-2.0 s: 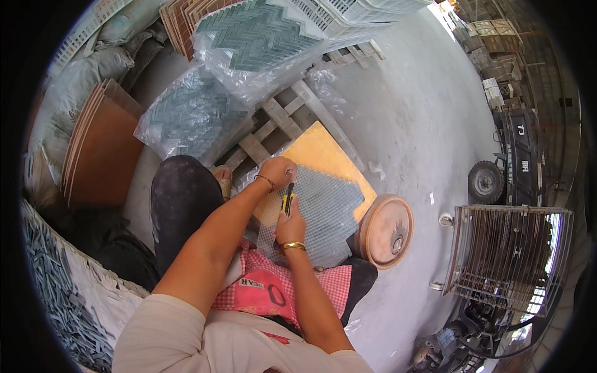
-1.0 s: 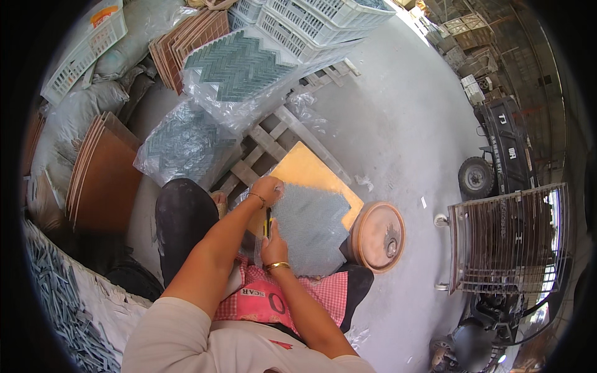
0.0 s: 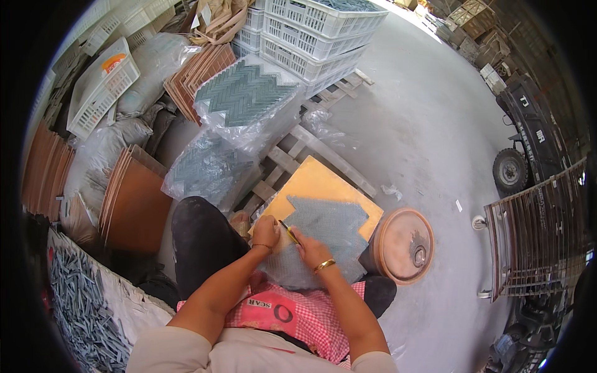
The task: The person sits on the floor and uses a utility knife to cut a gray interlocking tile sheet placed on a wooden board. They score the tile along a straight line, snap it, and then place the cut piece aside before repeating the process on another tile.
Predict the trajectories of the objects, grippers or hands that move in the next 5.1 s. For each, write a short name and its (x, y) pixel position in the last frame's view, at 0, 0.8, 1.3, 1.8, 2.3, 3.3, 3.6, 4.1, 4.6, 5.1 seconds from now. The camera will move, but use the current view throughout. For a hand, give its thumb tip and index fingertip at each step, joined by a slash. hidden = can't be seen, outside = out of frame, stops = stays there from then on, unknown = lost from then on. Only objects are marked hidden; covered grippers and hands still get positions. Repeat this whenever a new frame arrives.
yellow and black utility knife: (291, 234) (291, 232) (303, 245) (306, 247) (307, 250) (307, 252) (307, 255) (300, 254) (295, 263) (288, 268)
left hand: (278, 227)/(275, 225) (280, 227)/(278, 225) (279, 226)/(278, 225) (279, 227)/(278, 225) (291, 240)/(287, 237) (288, 240)/(289, 241) (288, 239)/(289, 239) stops
right hand: (299, 246)/(296, 227) (309, 249)/(295, 231) (318, 260)/(306, 242) (318, 261)/(309, 245) (315, 261)/(310, 242) (311, 264)/(310, 243) (311, 266)/(312, 247) (302, 268)/(307, 248) (293, 277)/(303, 260) (291, 277)/(296, 260)

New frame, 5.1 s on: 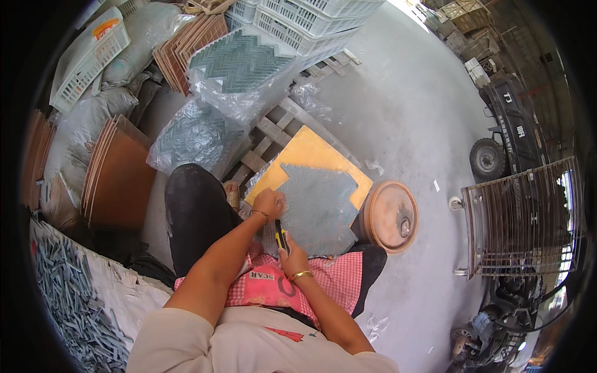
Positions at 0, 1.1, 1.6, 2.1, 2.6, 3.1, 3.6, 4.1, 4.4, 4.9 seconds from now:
yellow and black utility knife: (281, 237) (290, 191) (281, 187) (284, 181) (286, 188) (287, 188) (289, 197) (291, 212) (304, 212) (290, 214)
gray-green herringbone tile sheet: (311, 208) (323, 187) stops
left hand: (280, 204)/(279, 204) (277, 171)/(276, 170) (278, 171)/(277, 171) (277, 171)/(277, 171) (278, 171)/(277, 171) (278, 172)/(278, 172) (277, 171)/(278, 170) (278, 172)/(278, 170) (280, 184)/(277, 181) (280, 193)/(279, 194)
right hand: (284, 246)/(288, 228) (286, 204)/(297, 186) (278, 199)/(290, 182) (284, 201)/(288, 181) (288, 206)/(290, 184) (294, 210)/(289, 187) (296, 220)/(292, 197) (296, 229)/(297, 206) (303, 229)/(312, 205) (291, 228)/(297, 207)

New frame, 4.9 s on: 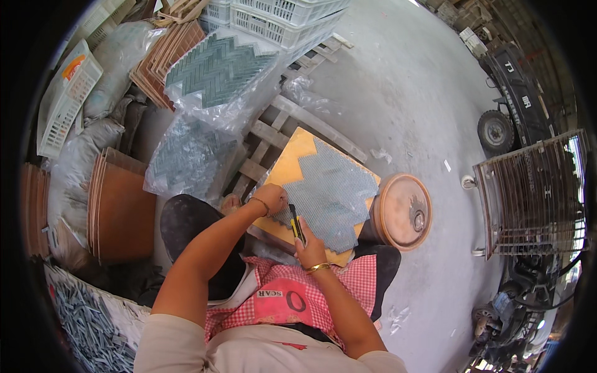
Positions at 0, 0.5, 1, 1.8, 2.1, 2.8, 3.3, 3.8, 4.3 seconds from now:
yellow and black utility knife: (297, 225) (295, 224) (292, 223) (283, 220) (278, 220) (271, 228) (269, 225) (254, 241) (357, 248)
right hand: (299, 238)/(303, 217) (299, 238)/(301, 216) (294, 236)/(300, 214) (284, 235)/(290, 215) (281, 234)/(287, 215) (271, 240)/(278, 220) (272, 237)/(277, 216) (260, 254)/(262, 230) (352, 254)/(365, 236)

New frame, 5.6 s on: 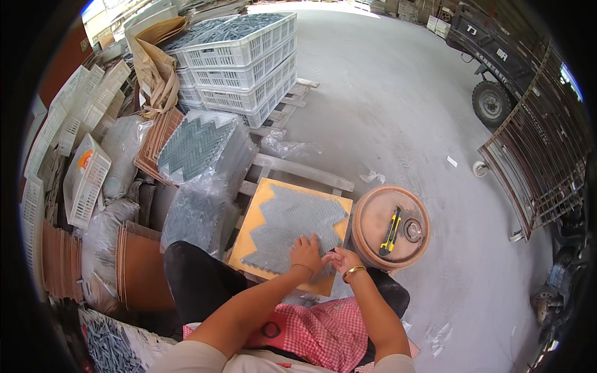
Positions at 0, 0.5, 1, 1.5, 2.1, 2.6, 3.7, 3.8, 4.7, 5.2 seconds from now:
gray-green herringbone tile sheet: (293, 230) (286, 227) (264, 190) (198, 269) (198, 284) (157, 224) (198, 224) (199, 224) (206, 226) (192, 222)
left hand: (330, 258)/(311, 235) (328, 241)/(317, 229) (252, 191)/(250, 185) (200, 321)/(179, 302) (153, 285)/(148, 275) (131, 217)/(131, 215) (181, 223)/(179, 220) (180, 223)/(179, 219) (181, 227)/(175, 216) (230, 219)/(226, 203)
right hand: (337, 247)/(330, 249) (342, 238)/(332, 235) (290, 245)/(265, 254) (254, 268)/(248, 260) (252, 290)/(248, 281) (189, 223)/(190, 218) (218, 237)/(220, 234) (219, 238)/(221, 235) (220, 265)/(225, 257) (252, 273)/(255, 267)

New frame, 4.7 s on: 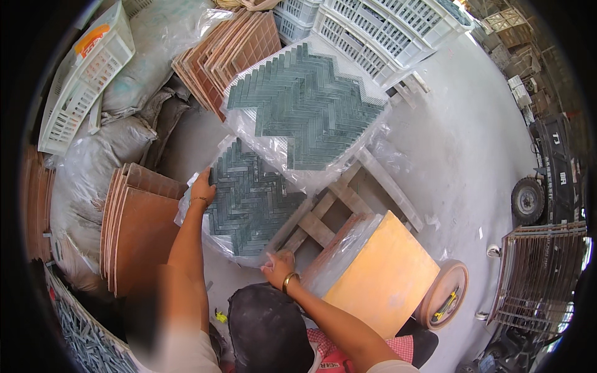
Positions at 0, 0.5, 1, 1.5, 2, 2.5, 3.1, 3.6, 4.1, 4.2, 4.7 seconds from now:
yellow square wooden board: (382, 275) (382, 275) (382, 275) (369, 274) (405, 285) (411, 274) (412, 275) (418, 269) (438, 273) (419, 295) (373, 279)
gray-green herringbone tile sheet: hidden hidden hidden hidden (432, 313) (382, 284) (380, 281) (381, 276) (493, 315) (501, 318) (493, 314)
left hand: (213, 186)/(208, 167) (294, 210)/(295, 186) (286, 208)/(287, 187) (334, 254)/(335, 230) (365, 333)/(389, 313) (387, 312)/(405, 303) (382, 312)/(404, 301) (390, 296)/(416, 287) (401, 308)/(423, 300) (393, 324)/(414, 319) (363, 328)/(373, 321)
right hand: (264, 268)/(269, 254) (331, 316)/(330, 304) (349, 321)/(353, 309) (374, 327)/(381, 319) (419, 327)/(411, 317) (376, 307)/(379, 303) (387, 307)/(385, 304) (389, 295)/(386, 292) (508, 332)/(502, 324) (521, 337)/(517, 328) (514, 331)/(511, 319)

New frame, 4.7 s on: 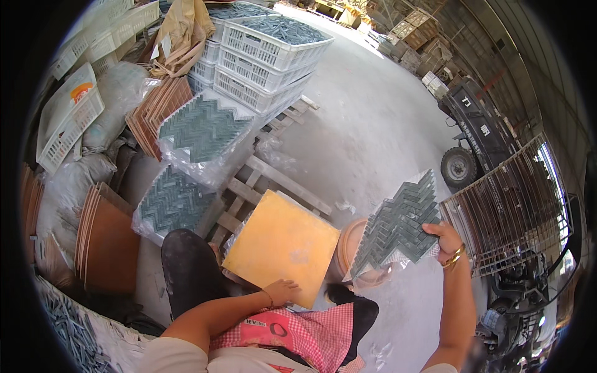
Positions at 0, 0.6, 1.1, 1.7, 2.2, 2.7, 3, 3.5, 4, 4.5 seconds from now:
gray-green herringbone tile sheet: (396, 227) (327, 215) (303, 243) (289, 248) (288, 246) stops
clear plastic film: (394, 256) (340, 252) (306, 247) (292, 250) (290, 248) (284, 248) (284, 243) (204, 207) (174, 211) (178, 218)
left hand: (292, 295)/(299, 287) (286, 234)/(285, 223) (253, 224)/(259, 232) (254, 250)/(248, 242) (249, 239)/(245, 233) (235, 240)/(231, 237) (243, 227)/(243, 225) (156, 187)/(161, 182) (142, 214)/(144, 192) (166, 232)/(171, 215)
right hand: (425, 224)/(416, 218) (363, 212)/(353, 211) (263, 257)/(270, 258) (313, 270)/(326, 262) (321, 277)/(328, 274) (316, 278)/(324, 279) (328, 272)/(333, 270) (323, 272)/(323, 268) (302, 256)/(304, 246) (206, 215)/(204, 210)

